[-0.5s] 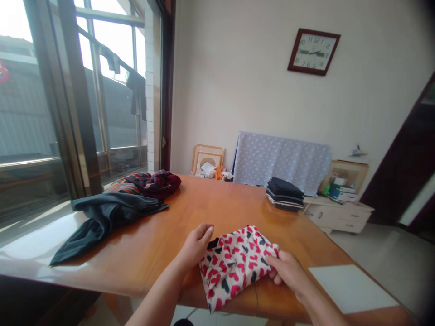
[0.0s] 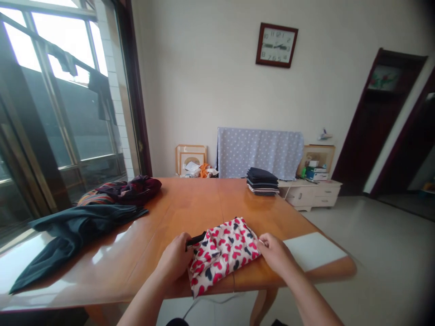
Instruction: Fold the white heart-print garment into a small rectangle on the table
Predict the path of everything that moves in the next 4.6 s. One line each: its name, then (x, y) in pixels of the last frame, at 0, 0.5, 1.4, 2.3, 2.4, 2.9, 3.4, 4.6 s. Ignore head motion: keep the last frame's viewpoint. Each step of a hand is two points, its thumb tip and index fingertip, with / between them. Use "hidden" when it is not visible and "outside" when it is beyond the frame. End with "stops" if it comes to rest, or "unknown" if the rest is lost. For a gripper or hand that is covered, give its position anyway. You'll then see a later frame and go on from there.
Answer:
white heart-print garment: (223, 253) (218, 241) (216, 242) (219, 242) (219, 241) (220, 240) (217, 241) (216, 241)
left hand: (191, 246)/(191, 242) (189, 239)/(193, 232) (191, 225)/(188, 227) (194, 223)/(190, 227) (194, 222)/(190, 227) (194, 221)/(191, 229) (192, 224)/(192, 229) (182, 220)/(183, 224)
right hand: (258, 241)/(260, 244) (256, 237)/(255, 241) (256, 232)/(254, 236) (249, 219)/(247, 221) (245, 220)/(246, 224) (245, 220)/(248, 221) (245, 217)/(244, 215) (240, 217)/(240, 222)

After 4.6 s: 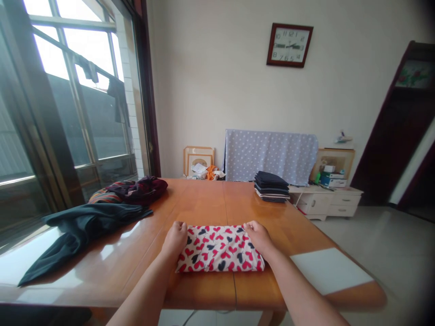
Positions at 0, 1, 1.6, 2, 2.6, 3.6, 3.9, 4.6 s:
left hand: (185, 224)/(186, 228) (203, 244)/(205, 232) (203, 243)/(204, 232) (204, 244)/(204, 233) (205, 244)/(204, 233) (222, 246)/(219, 231) (223, 246)/(217, 230) (185, 233)/(184, 236)
right hand: (245, 225)/(246, 231) (260, 232)/(261, 237) (268, 273)/(269, 277) (280, 270)/(281, 275) (266, 254)/(267, 262) (226, 242)/(231, 227) unknown

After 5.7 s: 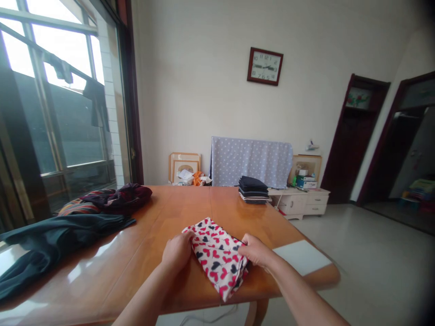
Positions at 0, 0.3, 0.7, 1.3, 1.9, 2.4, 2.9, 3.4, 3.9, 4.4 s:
white heart-print garment: (217, 254) (220, 264) (221, 264) (221, 253) (220, 254) (222, 255) (222, 255) (220, 252) (218, 262) (215, 259)
left hand: (191, 240)/(196, 240) (193, 244)/(198, 237) (212, 259)/(216, 256) (240, 295)/(233, 277) (230, 301)/(238, 283) (237, 306)/(238, 279) (237, 297)/(235, 288) (229, 274)/(227, 280) (206, 242)/(208, 257) (205, 247)/(207, 258)
right hand: (241, 254)/(244, 249) (246, 266)/(253, 274) (250, 250)/(246, 252) (250, 255)/(246, 254) (253, 259)/(249, 256) (247, 271)/(245, 259) (254, 268)/(250, 260) (247, 281)/(243, 246) (236, 275)/(229, 265) (232, 269)/(224, 267)

